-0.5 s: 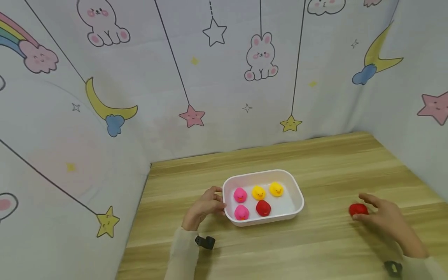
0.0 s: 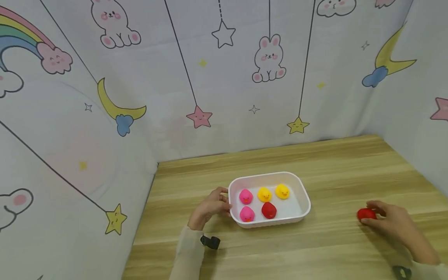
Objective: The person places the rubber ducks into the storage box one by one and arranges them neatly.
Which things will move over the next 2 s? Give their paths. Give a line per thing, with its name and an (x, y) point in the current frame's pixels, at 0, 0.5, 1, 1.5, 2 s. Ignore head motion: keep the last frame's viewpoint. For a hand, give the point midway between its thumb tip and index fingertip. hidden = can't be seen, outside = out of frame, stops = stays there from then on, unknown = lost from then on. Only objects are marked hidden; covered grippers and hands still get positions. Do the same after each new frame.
red rubber duck: (366, 215) (347, 207) (324, 195) (303, 190) (289, 197)
right hand: (357, 209) (338, 201) (316, 190) (295, 188) (281, 194)

